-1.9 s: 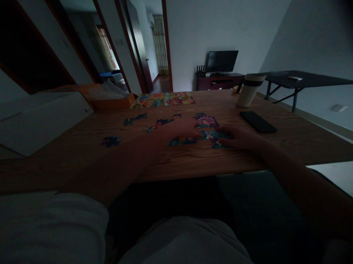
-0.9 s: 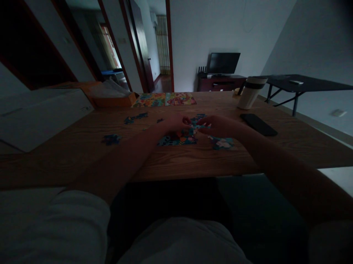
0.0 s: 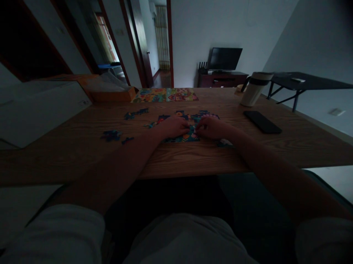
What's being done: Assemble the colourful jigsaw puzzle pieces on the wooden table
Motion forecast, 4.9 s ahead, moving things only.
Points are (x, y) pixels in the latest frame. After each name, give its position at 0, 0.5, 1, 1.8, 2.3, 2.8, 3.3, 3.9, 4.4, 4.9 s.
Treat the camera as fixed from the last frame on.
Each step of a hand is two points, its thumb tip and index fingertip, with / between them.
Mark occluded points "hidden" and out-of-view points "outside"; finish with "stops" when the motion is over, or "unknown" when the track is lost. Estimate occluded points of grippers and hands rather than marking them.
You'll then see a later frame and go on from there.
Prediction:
left hand: (189, 131)/(189, 132) (189, 132)/(189, 133) (187, 131)/(188, 129) (189, 135)/(190, 134) (189, 135)/(189, 134) (189, 135)/(190, 134) (189, 135)/(190, 134) (188, 135)/(191, 133) (201, 140)/(206, 139) (216, 153)/(223, 150)
right hand: (197, 133)/(195, 133) (198, 136)/(193, 139) (208, 123)/(204, 122) (217, 139)/(221, 135) (217, 135)/(220, 129) (216, 129)/(215, 128) (216, 138)/(215, 134) (217, 137)/(213, 130) (215, 135)/(213, 132) (215, 134)/(216, 132)

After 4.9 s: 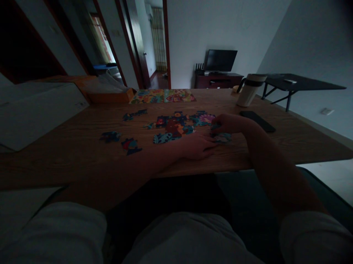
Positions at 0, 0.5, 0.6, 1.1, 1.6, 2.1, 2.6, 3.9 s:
teal green puzzle piece: (215, 126) (211, 118) (208, 120) (200, 125) stops
left hand: (215, 152)/(220, 148) (200, 124)/(196, 125) (191, 121)/(189, 122) (189, 129)/(191, 126) (192, 133)/(194, 131) (192, 133)/(194, 131) (193, 134)/(195, 132) (198, 142)/(201, 130)
right hand: (213, 134)/(214, 132) (207, 124)/(206, 120) (205, 126)/(201, 120) (199, 127)/(192, 123) (200, 132)/(199, 131) (200, 133)/(199, 131) (200, 133)/(199, 132) (213, 141)/(212, 134)

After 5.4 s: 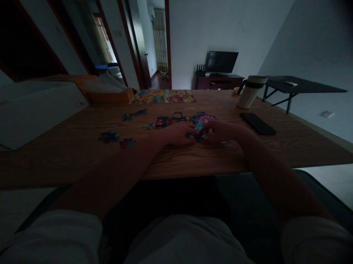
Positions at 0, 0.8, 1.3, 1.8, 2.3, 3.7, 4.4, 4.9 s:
dark blue-green puzzle piece: hidden (221, 133) (219, 134) (221, 134) (221, 126) (204, 116) (207, 127) (207, 128)
left hand: (195, 141)/(200, 136) (195, 143)/(201, 138) (195, 143)/(202, 137) (195, 143)/(202, 137) (195, 142)/(201, 138) (197, 127)/(196, 126) (192, 124)/(192, 121) (192, 125)/(192, 122)
right hand: (204, 143)/(200, 136) (218, 128)/(223, 130) (219, 138)/(222, 134) (217, 140)/(220, 136) (218, 128)/(219, 126) (202, 123)/(204, 122) (208, 128)/(204, 126) (208, 131)/(205, 129)

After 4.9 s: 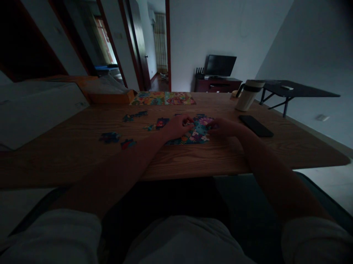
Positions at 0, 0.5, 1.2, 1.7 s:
right hand: (208, 133)/(204, 130) (208, 134)/(206, 134) (200, 129)/(196, 128) (214, 137)/(212, 135)

